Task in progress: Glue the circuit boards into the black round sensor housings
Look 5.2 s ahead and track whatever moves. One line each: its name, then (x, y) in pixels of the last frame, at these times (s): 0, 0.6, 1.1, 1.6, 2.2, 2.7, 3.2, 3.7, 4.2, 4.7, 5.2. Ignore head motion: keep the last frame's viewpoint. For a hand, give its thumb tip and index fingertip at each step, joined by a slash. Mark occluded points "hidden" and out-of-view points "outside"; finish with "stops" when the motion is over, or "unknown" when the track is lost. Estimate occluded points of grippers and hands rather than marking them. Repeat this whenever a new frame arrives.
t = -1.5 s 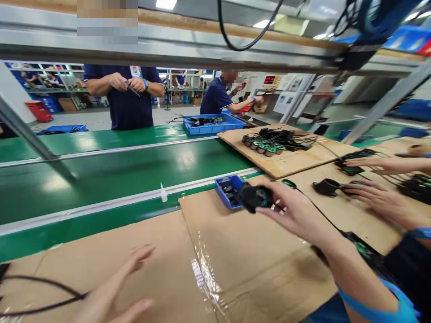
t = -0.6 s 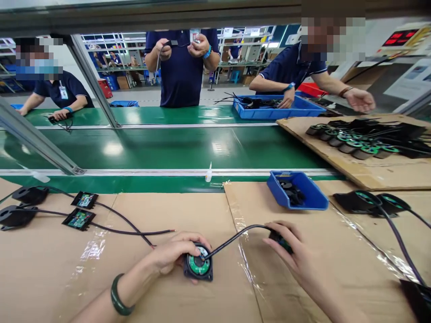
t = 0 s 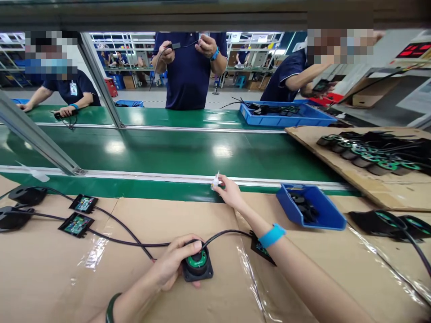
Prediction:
white glue bottle: (216, 181) (259, 260) (260, 262) (250, 263) (240, 268) (237, 273) (237, 274) (238, 275) (243, 272) (243, 273) (240, 279)
left hand: (205, 246)/(205, 248) (214, 289)/(209, 246) (213, 288)/(208, 251) (211, 284)/(209, 249) stops
right hand: (213, 181)/(214, 177) (269, 261)/(261, 252) (274, 253)/(257, 252) (247, 267)/(248, 256) (232, 272)/(233, 259) (231, 276)/(229, 263) (231, 275)/(229, 262) (232, 277)/(230, 261) (236, 274)/(235, 256) (236, 273)/(234, 256) (234, 281)/(231, 263)

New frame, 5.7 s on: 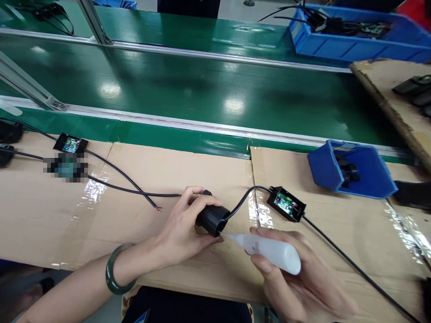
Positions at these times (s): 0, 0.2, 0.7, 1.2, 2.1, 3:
black round sensor housing with cable and control box: (212, 217) (212, 218) (213, 219) (222, 228) (221, 229) (219, 226)
white glue bottle: (272, 251) (273, 248) (270, 246) (268, 244) (263, 245) (322, 212)
left hand: (218, 233)/(220, 207) (215, 233)/(222, 207) (224, 240)/(217, 206) (237, 264)/(225, 217) (235, 265)/(225, 221) (234, 259)/(223, 213)

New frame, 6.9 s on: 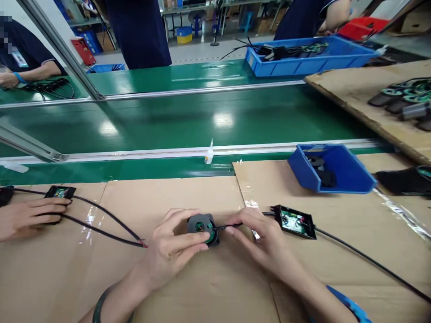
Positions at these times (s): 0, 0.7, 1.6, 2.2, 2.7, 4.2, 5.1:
black round sensor housing with cable and control box: (204, 231) (206, 229) (209, 228) (210, 248) (204, 257) (207, 262) (210, 261)
black round cap: (199, 223) (206, 228) (209, 228) (211, 249) (204, 257) (207, 258) (210, 260)
left hand: (203, 241)/(211, 236) (213, 243)/(218, 239) (216, 243)/(218, 236) (217, 267)/(217, 246) (208, 249)/(210, 230) (205, 251)/(214, 233) (211, 261)/(210, 235)
right hand: (229, 225)/(227, 228) (232, 225)/(228, 227) (237, 223)/(232, 226) (224, 250)/(207, 217) (210, 261)/(199, 227) (205, 273)/(194, 239) (207, 279)/(197, 244)

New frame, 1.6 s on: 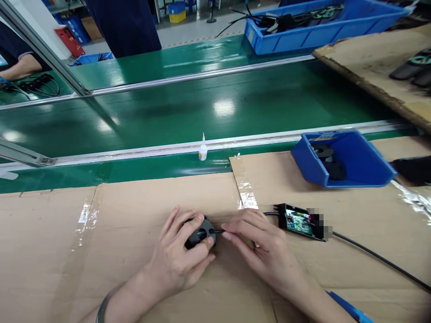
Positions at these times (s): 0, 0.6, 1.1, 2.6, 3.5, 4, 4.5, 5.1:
black round sensor housing with cable and control box: (201, 234) (200, 260) (196, 267) (198, 273) (201, 271) (202, 276) stops
black round cap: (201, 233) (201, 261) (196, 267) (199, 267) (202, 270) stops
left hand: (209, 250)/(211, 243) (207, 280)/(204, 262) (199, 260)/(203, 235) (197, 261)/(206, 239) (202, 271)/(202, 241) (189, 250)/(202, 234) (200, 263)/(203, 237) (200, 265)/(203, 237)
right hand: (230, 230)/(225, 234) (213, 266)/(199, 222) (200, 273)/(191, 233) (195, 287)/(184, 247) (198, 292)/(187, 254) (196, 292)/(185, 248) (198, 291)/(187, 255) (201, 285)/(189, 251)

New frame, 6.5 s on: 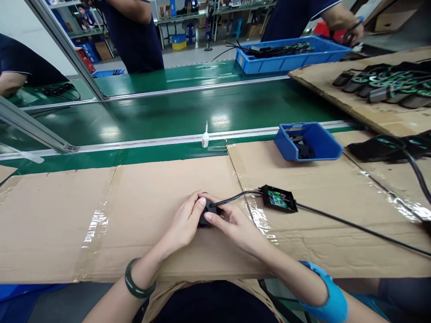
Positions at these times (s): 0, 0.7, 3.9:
black round sensor housing with cable and control box: (374, 149) (374, 149) (425, 131)
left hand: (205, 198)/(210, 197) (203, 217)/(203, 200) unknown
right hand: (203, 216)/(195, 198) (204, 225)/(193, 203) (422, 128)/(411, 127)

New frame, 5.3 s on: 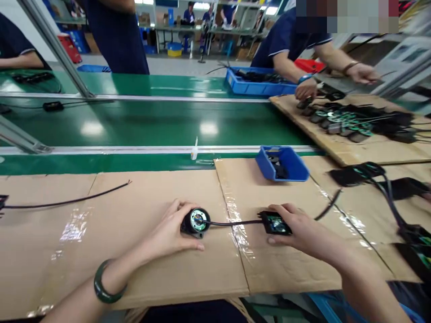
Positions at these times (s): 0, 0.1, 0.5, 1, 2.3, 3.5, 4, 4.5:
white glue bottle: (195, 152) (195, 152) (195, 152) (195, 152) (243, 237) hidden hidden hidden
black round sensor housing with cable and control box: (196, 222) (198, 223) (197, 235) (188, 240) (191, 232) (195, 232) stops
left hand: (208, 245)/(205, 212) (207, 240)/(204, 211) (200, 251)/(208, 224) (202, 230)/(201, 232) (196, 255)/(201, 225) (194, 247)/(202, 225) stops
right hand: (266, 230)/(264, 210) (252, 232)/(251, 207) (219, 216)/(219, 217) (208, 204)/(206, 201) (248, 238)/(243, 229) unknown

